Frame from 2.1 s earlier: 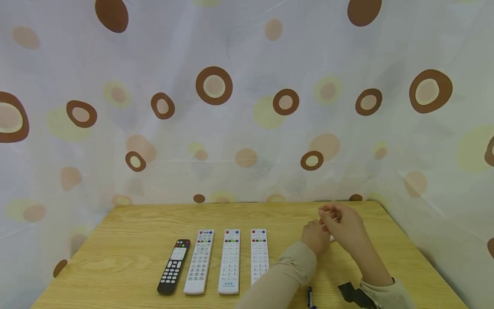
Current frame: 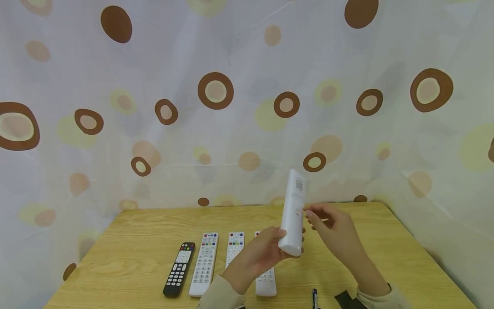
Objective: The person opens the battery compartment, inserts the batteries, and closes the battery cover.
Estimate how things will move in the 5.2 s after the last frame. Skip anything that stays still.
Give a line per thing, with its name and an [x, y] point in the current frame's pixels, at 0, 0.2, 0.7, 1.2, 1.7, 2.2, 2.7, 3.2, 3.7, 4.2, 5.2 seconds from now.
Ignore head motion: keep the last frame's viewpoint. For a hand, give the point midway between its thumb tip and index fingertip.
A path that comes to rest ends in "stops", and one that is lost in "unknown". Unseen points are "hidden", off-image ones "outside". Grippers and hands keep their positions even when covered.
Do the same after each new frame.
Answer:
white remote control with QR code on the back: [293, 213] [288, 215] [278, 220] [280, 221] [281, 221] [282, 222] [282, 224] [281, 225] [278, 223] stops
white battery cover: [294, 232] [291, 235] [282, 239] [284, 240] [285, 240] [285, 241] [285, 242] [286, 243] [283, 243] stops
left hand: [298, 225] [293, 227] [284, 232] [287, 236] stops
right hand: [309, 208] [301, 212] [287, 234] [289, 235] [290, 235] [291, 236] [292, 237] [292, 237] [287, 239] stops

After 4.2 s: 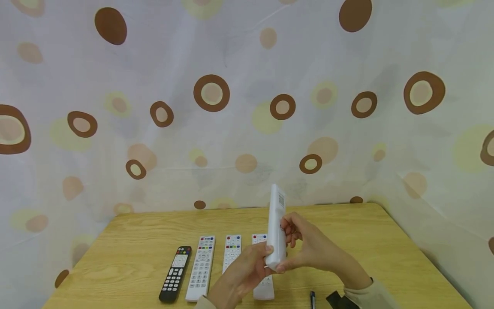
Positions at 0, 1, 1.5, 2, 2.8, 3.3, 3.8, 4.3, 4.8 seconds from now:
white remote control with QR code on the back: [276, 226] [274, 223] [273, 224] [268, 222] [271, 227] [274, 230] [273, 229] [266, 223] [266, 222]
left hand: [284, 243] [282, 241] [281, 238] [279, 236] [279, 238] [280, 241] [279, 240] [275, 233] [275, 232]
right hand: [284, 244] [283, 242] [283, 232] [279, 225] [278, 228] [279, 234] [278, 233] [276, 228] [276, 226]

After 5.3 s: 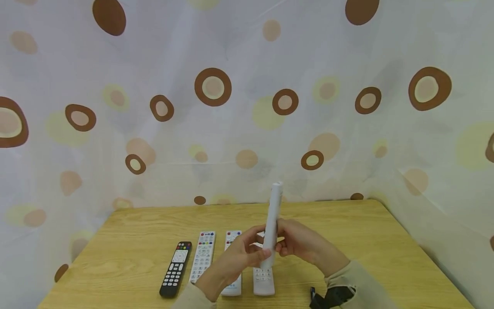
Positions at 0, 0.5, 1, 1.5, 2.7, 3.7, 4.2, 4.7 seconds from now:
white remote control with QR code on the back: [272, 225] [274, 226] [269, 222] [260, 217] [257, 217] [259, 223] stops
white battery cover: [274, 243] [275, 245] [275, 243] [273, 241] [291, 250] [316, 264] [321, 268] hidden
left hand: [277, 234] [276, 235] [273, 231] [266, 226] [263, 225] [265, 231] stops
right hand: [274, 229] [276, 230] [278, 229] [279, 225] [295, 239] [314, 250] [319, 252] [312, 274]

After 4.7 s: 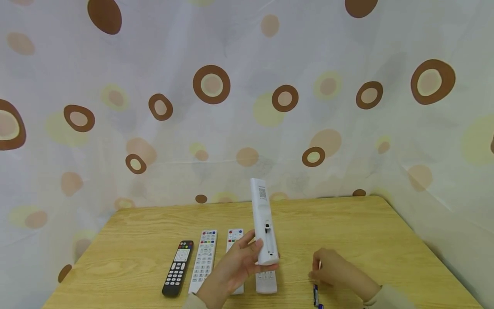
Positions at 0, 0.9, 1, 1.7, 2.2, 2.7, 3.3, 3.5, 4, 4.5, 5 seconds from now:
blue and black battery: [316, 295] [312, 282] [307, 274] [293, 231] [270, 240] [264, 243] [262, 240] stops
blue and black battery: [320, 306] [320, 306] [320, 306] [320, 306] [320, 306] [320, 306] [320, 306] [320, 306] [320, 306] [320, 306] [309, 282]
right hand: [315, 270] [311, 268] [308, 263] [302, 221] [278, 226] [268, 229] [265, 231] [265, 230] [287, 240] [319, 299] [318, 300]

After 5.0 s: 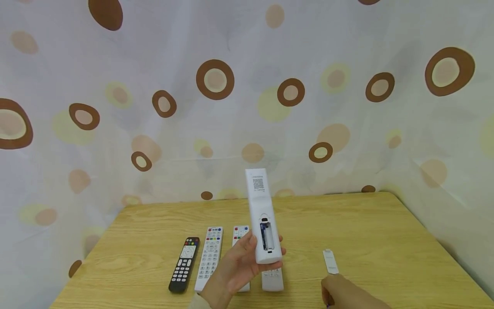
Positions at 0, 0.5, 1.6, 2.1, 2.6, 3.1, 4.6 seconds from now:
blue and black battery: [316, 281] [304, 255] [285, 239] [281, 242] [285, 242] [284, 243] [280, 243]
right hand: [325, 299] [303, 245] [292, 239] [287, 240] [286, 233] [289, 237] [283, 246]

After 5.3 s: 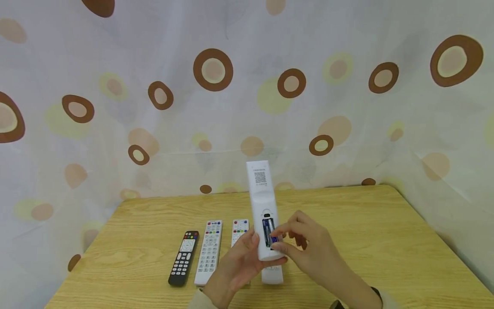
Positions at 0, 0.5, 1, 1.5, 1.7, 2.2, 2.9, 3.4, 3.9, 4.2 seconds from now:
white battery cover: [329, 251] [329, 251] [329, 251] [329, 254] [329, 257] [320, 248] [294, 225] [286, 220] [281, 236] [276, 237]
right hand: [278, 239] [288, 232] [317, 232] [327, 243] [328, 244] [320, 237] [310, 225] [306, 212] [286, 216] [280, 219]

